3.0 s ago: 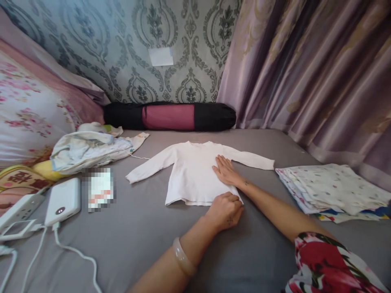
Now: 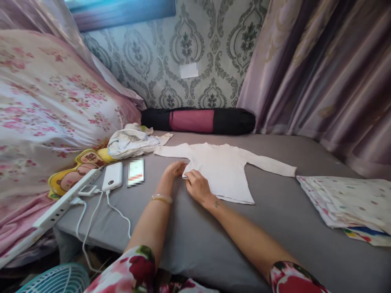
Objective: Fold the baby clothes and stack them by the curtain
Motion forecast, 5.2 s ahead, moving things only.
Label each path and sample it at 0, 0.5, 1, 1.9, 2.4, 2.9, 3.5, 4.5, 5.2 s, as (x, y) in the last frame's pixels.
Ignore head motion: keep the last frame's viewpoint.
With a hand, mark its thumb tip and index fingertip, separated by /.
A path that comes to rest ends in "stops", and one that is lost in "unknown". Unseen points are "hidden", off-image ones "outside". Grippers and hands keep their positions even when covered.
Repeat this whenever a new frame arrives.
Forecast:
right hand: (188, 179)/(184, 178) (186, 183)/(183, 184) (182, 192)/(181, 193) (230, 189)/(226, 180) (245, 196)/(248, 198) (248, 196)/(248, 194) (226, 177)/(229, 169) (275, 148)/(276, 150) (282, 134)/(279, 139)

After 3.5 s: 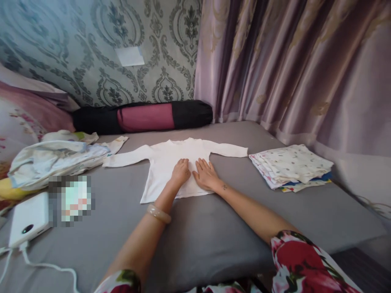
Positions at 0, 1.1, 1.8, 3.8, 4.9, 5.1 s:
left hand: (186, 169)/(190, 163) (200, 167)/(198, 160) (206, 150)/(205, 145) (176, 147)/(178, 145) (168, 153)/(170, 148) (167, 153)/(170, 149)
right hand: (194, 172)/(196, 162) (231, 134)/(232, 136) (233, 121)/(232, 125) (177, 141)/(173, 145) (186, 147)/(189, 142) (192, 146)/(198, 141)

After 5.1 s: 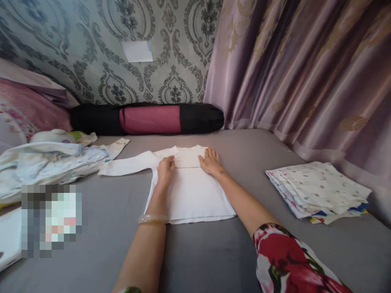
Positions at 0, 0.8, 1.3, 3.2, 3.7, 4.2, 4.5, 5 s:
right hand: (200, 155)/(207, 149) (200, 154)/(205, 146) (194, 155)/(197, 148) (120, 172)/(120, 171) (131, 159)/(127, 161) (151, 162)/(155, 154) (148, 163)/(154, 152) (191, 145)/(183, 149)

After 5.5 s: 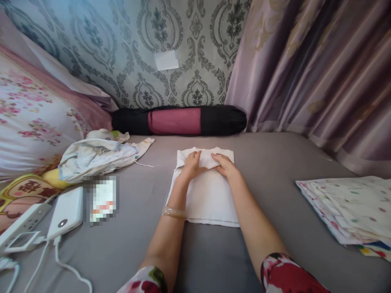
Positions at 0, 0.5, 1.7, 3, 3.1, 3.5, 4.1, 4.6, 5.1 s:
left hand: (206, 169)/(202, 152) (178, 168)/(183, 158) (196, 164)/(194, 158) (196, 162)/(191, 157) (192, 162)/(189, 159) (182, 164)/(183, 161) (181, 162)/(182, 157) (187, 165)/(188, 157) (199, 163)/(194, 158)
right hand: (211, 154)/(212, 151) (220, 157)/(221, 147) (200, 165)/(199, 158) (209, 154)/(211, 148) (200, 152)/(198, 149) (183, 150)/(180, 148) (185, 150)/(181, 148) (188, 155)/(189, 150) (203, 155)/(207, 149)

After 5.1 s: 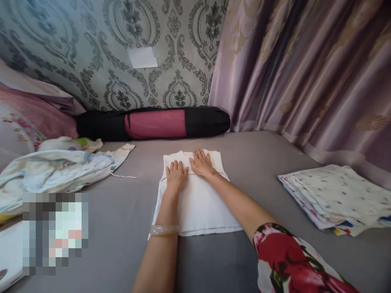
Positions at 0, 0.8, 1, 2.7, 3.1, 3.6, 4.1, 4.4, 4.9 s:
white long-sleeved baby shirt: (194, 190) (194, 190) (194, 190) (196, 189) (198, 195) (199, 198) (198, 180) (195, 166) (195, 166)
left hand: (187, 168)/(181, 162) (184, 168)/(180, 162) (177, 166)/(178, 161) (164, 190)/(156, 185) (166, 224)/(159, 195) (156, 246)/(161, 226) (155, 184)/(155, 184) (161, 153)/(163, 155) (167, 154)/(167, 155)
right hand: (191, 158)/(194, 152) (209, 154)/(207, 150) (225, 166)/(222, 164) (228, 181)/(229, 174) (237, 208)/(231, 201) (247, 226)/(238, 217) (240, 177)/(237, 177) (230, 152)/(228, 151) (219, 153)/(219, 153)

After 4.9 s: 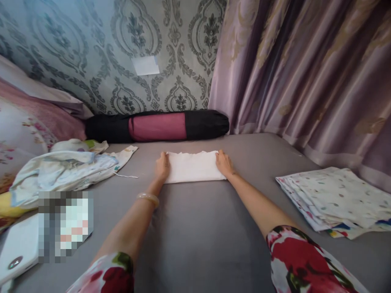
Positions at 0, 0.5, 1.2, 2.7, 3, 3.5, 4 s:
left hand: (167, 156)/(167, 156) (168, 158)/(165, 160) (189, 162)/(188, 156) (176, 163)/(170, 160) (176, 163)/(169, 160) (174, 164)/(167, 161) (177, 162)/(171, 157)
right hand: (217, 154)/(218, 155) (218, 155)/(220, 157) (195, 161)/(193, 155) (198, 163)/(201, 156) (199, 162)/(201, 156) (210, 160)/(215, 154) (203, 160)/(205, 152)

